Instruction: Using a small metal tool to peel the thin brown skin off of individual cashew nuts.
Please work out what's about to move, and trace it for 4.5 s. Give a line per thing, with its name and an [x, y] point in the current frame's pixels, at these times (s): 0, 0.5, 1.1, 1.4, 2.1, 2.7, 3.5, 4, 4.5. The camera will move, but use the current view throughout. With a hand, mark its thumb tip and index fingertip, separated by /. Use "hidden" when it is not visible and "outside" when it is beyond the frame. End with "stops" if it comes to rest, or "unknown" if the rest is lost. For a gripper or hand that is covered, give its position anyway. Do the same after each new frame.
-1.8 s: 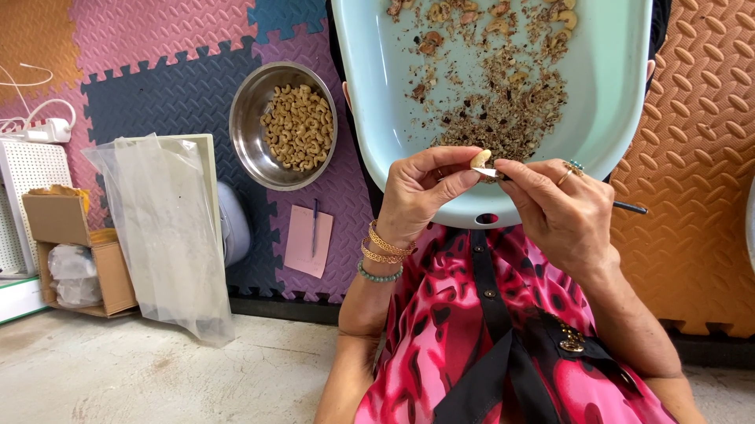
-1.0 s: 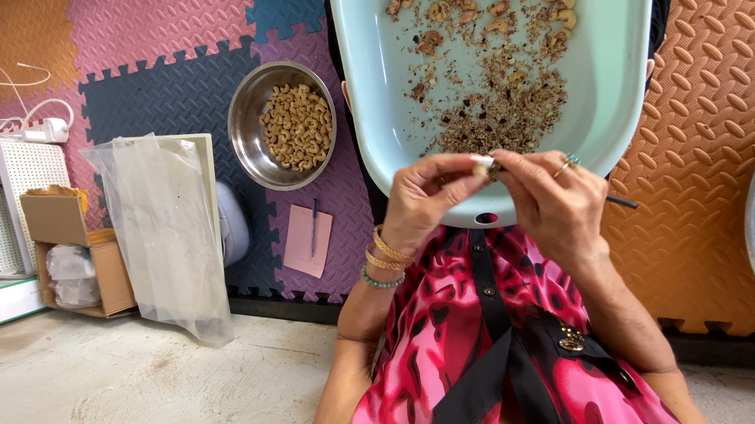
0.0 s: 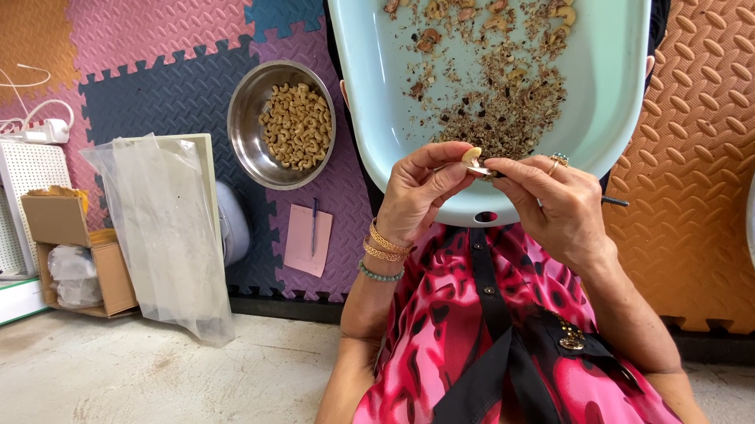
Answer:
small metal peeling knife with dark handle: [547, 185] [545, 181] [533, 181] [540, 183] [545, 186] [547, 188] [543, 184] [541, 178] [538, 179]
right hand: [502, 174]/[492, 163] [500, 170]/[491, 161] [493, 165]/[482, 155] [497, 168]/[487, 156] [499, 174]/[490, 163] [495, 177]/[487, 166] [492, 174]/[484, 165] [500, 165]/[489, 154] [487, 154]/[484, 143]

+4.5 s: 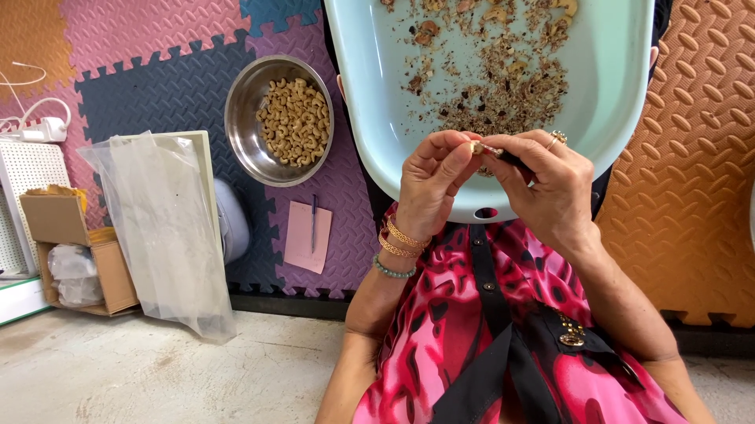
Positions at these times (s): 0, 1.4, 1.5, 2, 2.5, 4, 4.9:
small metal peeling knife with dark handle: [540, 174] [552, 189] [554, 189] [552, 182] [550, 183] [562, 179] [545, 181]
left hand: [462, 149]/[463, 141] [471, 173]/[469, 142] [471, 173]/[469, 142] [469, 174]/[464, 146] [467, 168]/[464, 140] [476, 179]/[467, 150] [482, 176]/[474, 145]
right hand: [488, 150]/[485, 138] [498, 174]/[491, 163] [498, 174]/[490, 163] [496, 166]/[488, 155] [500, 166]/[495, 155] [503, 165]/[497, 157] [495, 169]/[487, 156]

